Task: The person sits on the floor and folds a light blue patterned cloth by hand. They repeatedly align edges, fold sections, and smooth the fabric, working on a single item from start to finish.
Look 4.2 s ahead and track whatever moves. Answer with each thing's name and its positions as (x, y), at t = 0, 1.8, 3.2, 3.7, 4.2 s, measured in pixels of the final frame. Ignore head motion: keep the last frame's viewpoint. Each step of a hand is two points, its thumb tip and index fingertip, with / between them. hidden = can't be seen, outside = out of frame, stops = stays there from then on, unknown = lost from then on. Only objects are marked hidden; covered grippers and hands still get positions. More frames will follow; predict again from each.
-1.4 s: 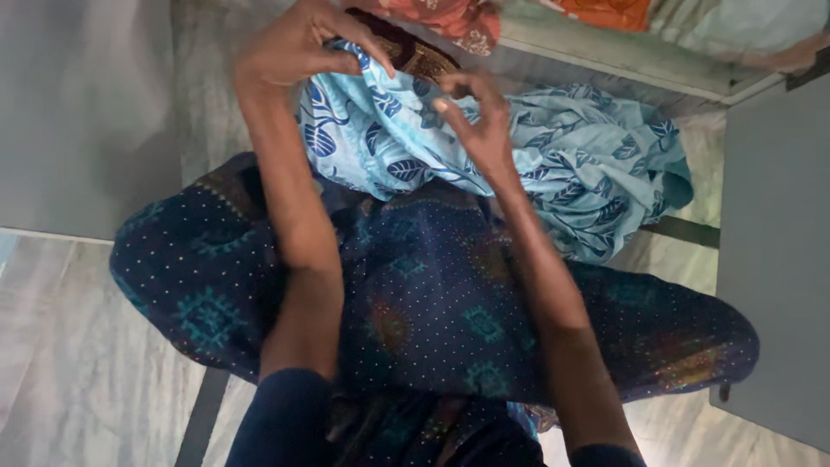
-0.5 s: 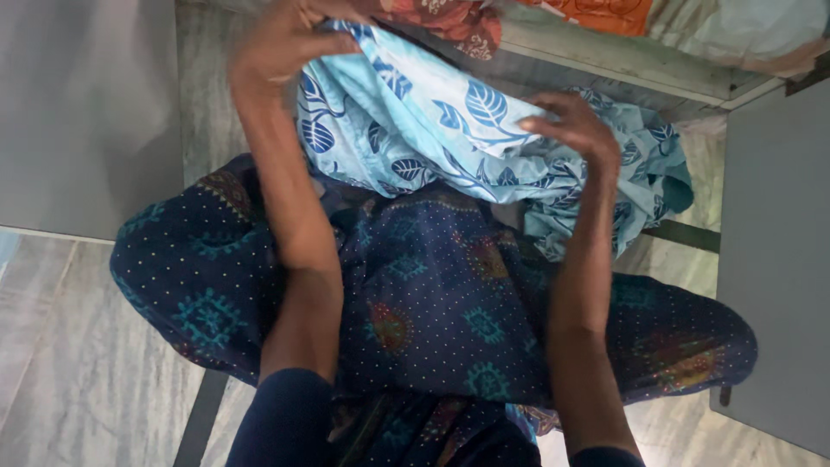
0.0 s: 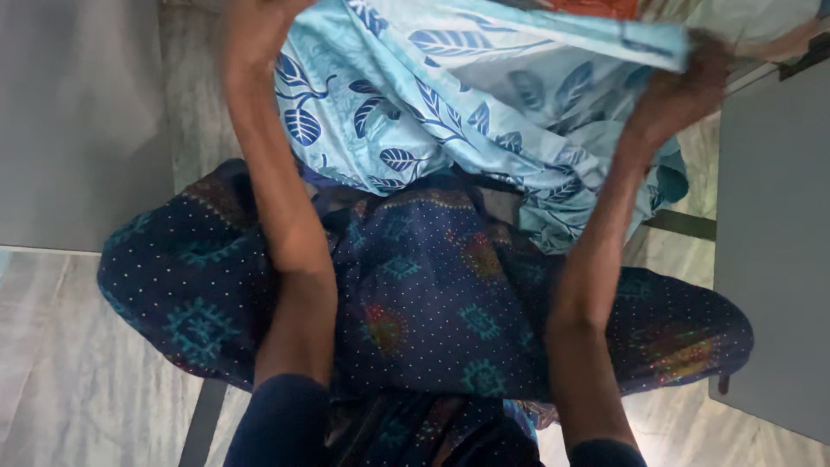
light blue leaf-patterned cloth: (477, 104) (493, 145) (489, 145) (492, 145) (500, 145)
right hand: (667, 59)/(682, 47) (420, 117)/(437, 96) (409, 122)/(427, 94) (423, 117)/(439, 93) (413, 114)/(439, 92)

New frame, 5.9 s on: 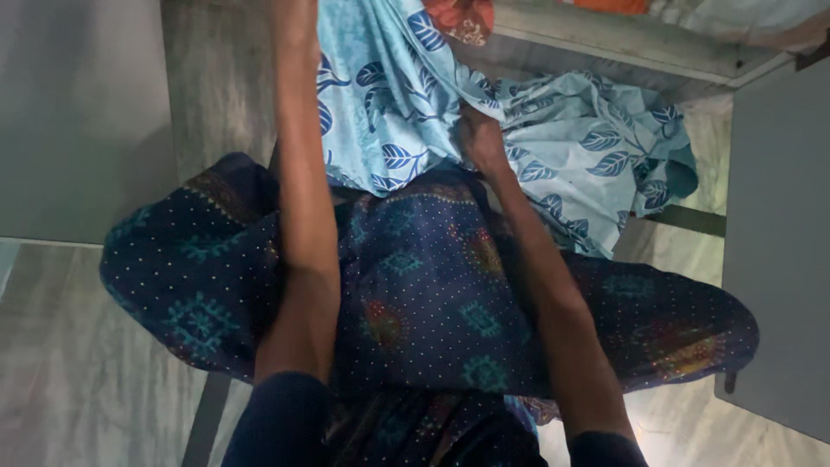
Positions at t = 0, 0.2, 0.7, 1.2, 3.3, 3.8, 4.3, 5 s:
light blue leaf-patterned cloth: (508, 136) (462, 126) (466, 122) (467, 122) (481, 111) (471, 113) (477, 80) (532, 159)
right hand: (462, 127)/(461, 115) (470, 116)/(468, 108) (483, 107)/(484, 96) (491, 115)/(496, 107) (501, 114)/(508, 63) (542, 172)/(550, 162) (783, 80)/(793, 57) (489, 132)/(485, 112)

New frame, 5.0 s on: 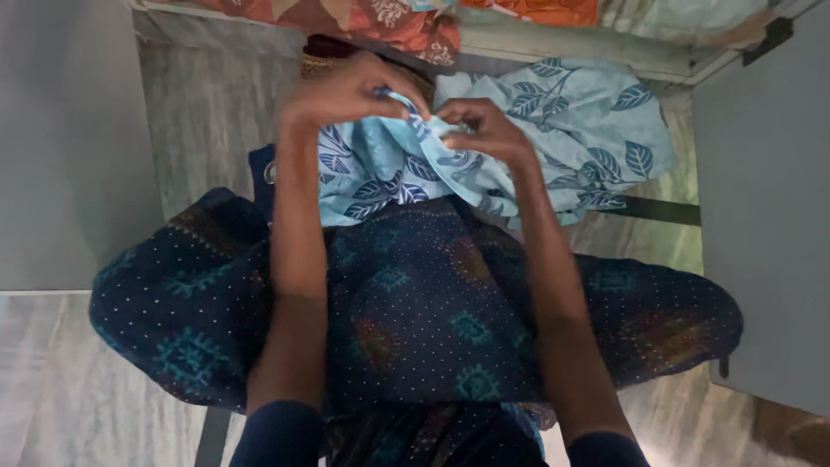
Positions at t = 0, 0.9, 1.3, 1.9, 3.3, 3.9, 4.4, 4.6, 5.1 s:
light blue leaf-patterned cloth: (486, 166) (454, 144) (445, 154) (465, 138) (472, 115) (470, 143) (458, 134) (456, 133) (440, 128)
left hand: (411, 119)/(429, 111) (337, 74)/(348, 51) (332, 49)/(337, 37) (382, 102)/(391, 85) (337, 72)/(341, 32) (370, 78)/(377, 51) (354, 73)/(362, 43) (342, 66)/(350, 31) (299, 36)/(283, 11)
right hand: (445, 144)/(439, 125) (488, 117)/(486, 101) (404, 130)/(416, 89) (583, 83)/(580, 68) (697, 6)/outside (502, 126)/(499, 121) (449, 168)/(442, 161) (445, 164)/(439, 159) (511, 86)/(519, 78)

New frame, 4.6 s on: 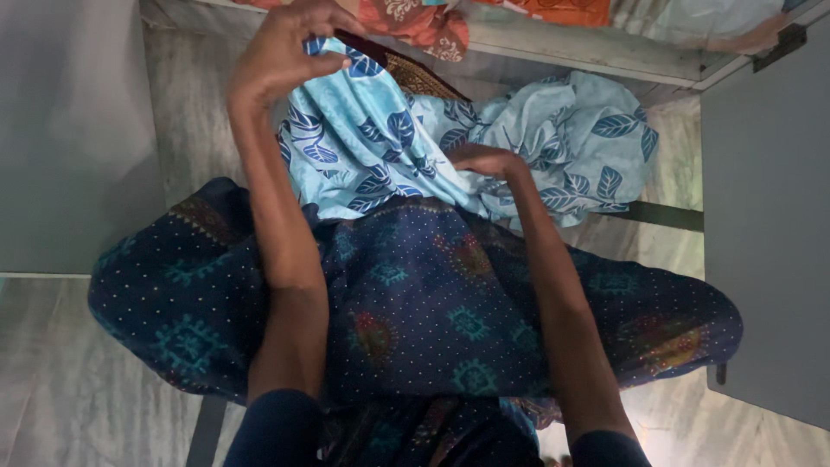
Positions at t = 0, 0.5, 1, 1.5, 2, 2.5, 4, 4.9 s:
light blue leaf-patterned cloth: (460, 136) (445, 130) (440, 135) (440, 150) (440, 156) (434, 146) (438, 147) (453, 153)
left hand: (348, 65)/(357, 30) (305, 33)/(290, 7) (309, 31)/(294, 3) (318, 40)/(308, 17) (325, 47)/(320, 28) (325, 55)/(318, 32) (313, 56)/(307, 34) (322, 108)/(334, 90)
right hand: (448, 166)/(442, 160) (518, 90)/(525, 83) (481, 110)/(481, 105) (427, 140)/(435, 123) (427, 158)/(422, 149) (444, 157)/(444, 149) (452, 140)/(454, 136) (465, 134)/(466, 128)

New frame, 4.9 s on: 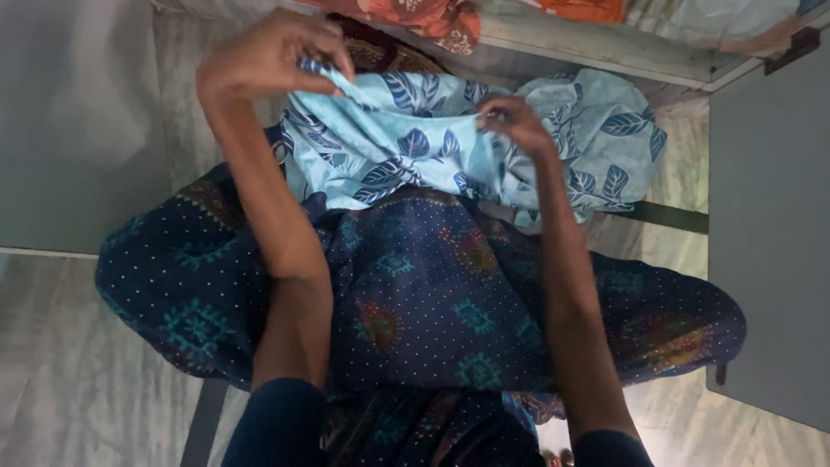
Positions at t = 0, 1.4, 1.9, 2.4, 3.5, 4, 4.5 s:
light blue leaf-patterned cloth: (467, 145) (449, 124) (447, 127) (442, 128) (450, 117) (451, 129) (452, 132)
right hand: (478, 127)/(480, 121) (494, 127)/(499, 116) (494, 115)/(482, 108) (458, 138)/(454, 132) (541, 63)/(546, 59) (498, 120)/(492, 117) (465, 147)/(468, 114)

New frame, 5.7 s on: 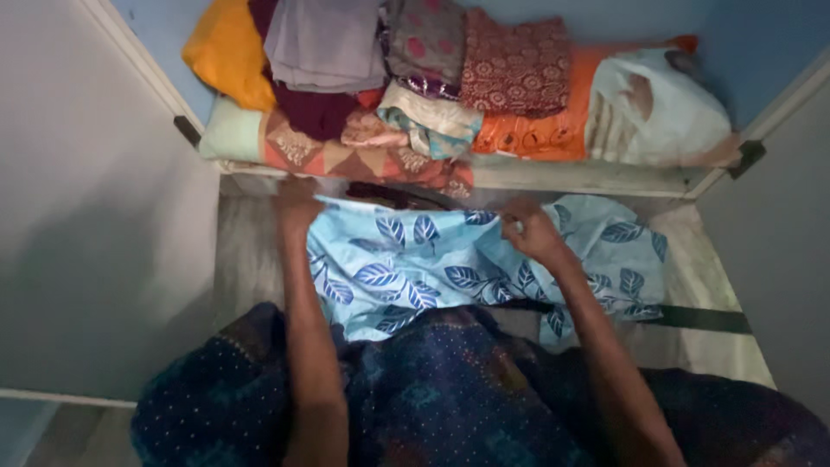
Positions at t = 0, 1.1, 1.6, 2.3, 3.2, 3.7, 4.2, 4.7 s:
light blue leaf-patterned cloth: (473, 262) (466, 242) (442, 249) (486, 227) (481, 279) (503, 278) (502, 283) (499, 294)
left hand: (326, 203)/(316, 189) (356, 144)/(350, 138) (320, 135)/(315, 134) (370, 159)/(371, 152) (393, 179)/(395, 170) (411, 208)/(417, 197) (380, 216)/(390, 207) (414, 244)/(426, 238)
right hand: (508, 227)/(508, 224) (478, 277)/(483, 242) (546, 290)/(545, 270) (702, 183)/(699, 181) (468, 244)/(481, 211) (527, 217)/(519, 208) (434, 327)/(437, 308) (453, 243)/(447, 216)

